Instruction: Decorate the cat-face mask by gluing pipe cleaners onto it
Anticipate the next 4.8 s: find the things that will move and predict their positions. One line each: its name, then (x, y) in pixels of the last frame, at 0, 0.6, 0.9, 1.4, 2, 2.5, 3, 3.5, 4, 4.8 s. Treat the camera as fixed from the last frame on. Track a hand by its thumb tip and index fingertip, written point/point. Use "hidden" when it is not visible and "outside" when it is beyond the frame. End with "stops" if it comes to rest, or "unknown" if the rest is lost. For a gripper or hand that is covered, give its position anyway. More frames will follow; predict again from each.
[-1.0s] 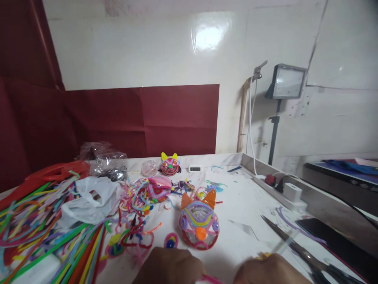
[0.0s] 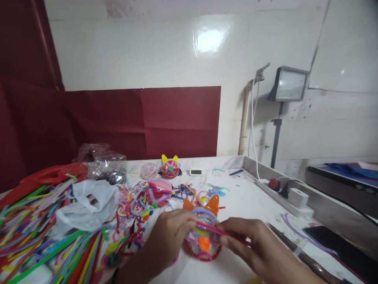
short pink pipe cleaner: (210, 228) (202, 215) (201, 218) (203, 219) (203, 220) (203, 221) (204, 222) (199, 221) (198, 223) (198, 226)
left hand: (192, 219)/(199, 229) (179, 209)/(185, 212) (182, 215)/(190, 217) (184, 222)/(197, 217) (185, 226)/(197, 219) (186, 226)/(197, 219) (186, 226)/(199, 219) (181, 223)/(191, 212) (182, 224)/(194, 216) (187, 223)/(195, 222)
right hand: (219, 234)/(221, 249) (221, 220)/(213, 225) (224, 225)/(215, 232) (221, 226)/(217, 238) (220, 225)/(217, 241) (218, 228)/(217, 243) (218, 232)/(214, 242) (216, 235)/(212, 240) (213, 238)/(207, 241) (209, 234)/(209, 236)

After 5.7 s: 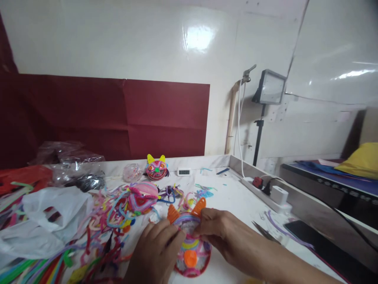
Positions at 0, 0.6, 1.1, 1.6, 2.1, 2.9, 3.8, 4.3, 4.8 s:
short pink pipe cleaner: (189, 240) (188, 240) (190, 239) (193, 236) (195, 234) (199, 230) (199, 233) (198, 233) (199, 236)
left hand: (175, 243)/(185, 236) (170, 236)/(185, 237) (174, 240)/(184, 239) (179, 242)/(187, 237) (181, 245)/(188, 238) (178, 242)/(189, 240) (176, 240)/(190, 238) (180, 247)/(191, 240) (182, 242)/(190, 242)
right hand: (206, 236)/(193, 249) (199, 233)/(197, 250) (198, 228)/(196, 239) (199, 225)/(193, 231) (198, 224)/(194, 227) (204, 217)/(204, 220) (203, 220)/(203, 222) (203, 222)/(202, 224) (204, 219)/(200, 220)

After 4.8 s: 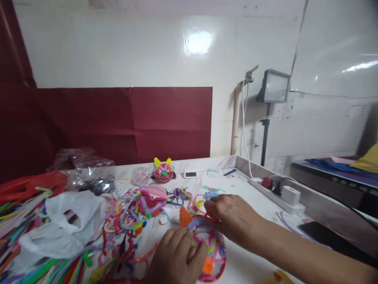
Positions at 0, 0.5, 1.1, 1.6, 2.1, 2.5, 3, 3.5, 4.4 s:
short pink pipe cleaner: (211, 236) (215, 229) (215, 228) (214, 229) (216, 228) (214, 227) (214, 227) (213, 226) (201, 222)
right hand: (215, 219)/(212, 221) (220, 218)/(217, 213) (222, 223)/(218, 224) (222, 221)/(217, 224) (225, 222)/(215, 232) (222, 224)/(214, 223) (221, 222)/(213, 219) (220, 224)/(211, 219) (217, 233)/(212, 237)

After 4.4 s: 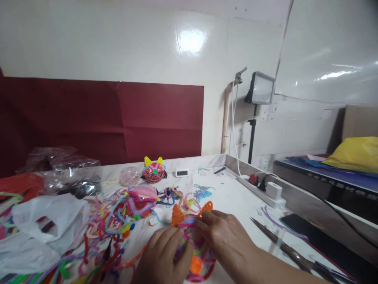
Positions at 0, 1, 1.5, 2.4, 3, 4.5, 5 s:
left hand: (184, 245)/(190, 243) (185, 241)/(187, 229) (183, 244)/(192, 240) (173, 249)/(184, 237) (173, 248)/(189, 240) (167, 243)/(185, 242) (168, 245)/(187, 245)
right hand: (206, 232)/(201, 236) (201, 232)/(198, 232) (211, 215)/(203, 221) (204, 225)/(199, 232) (202, 226)/(196, 231) stops

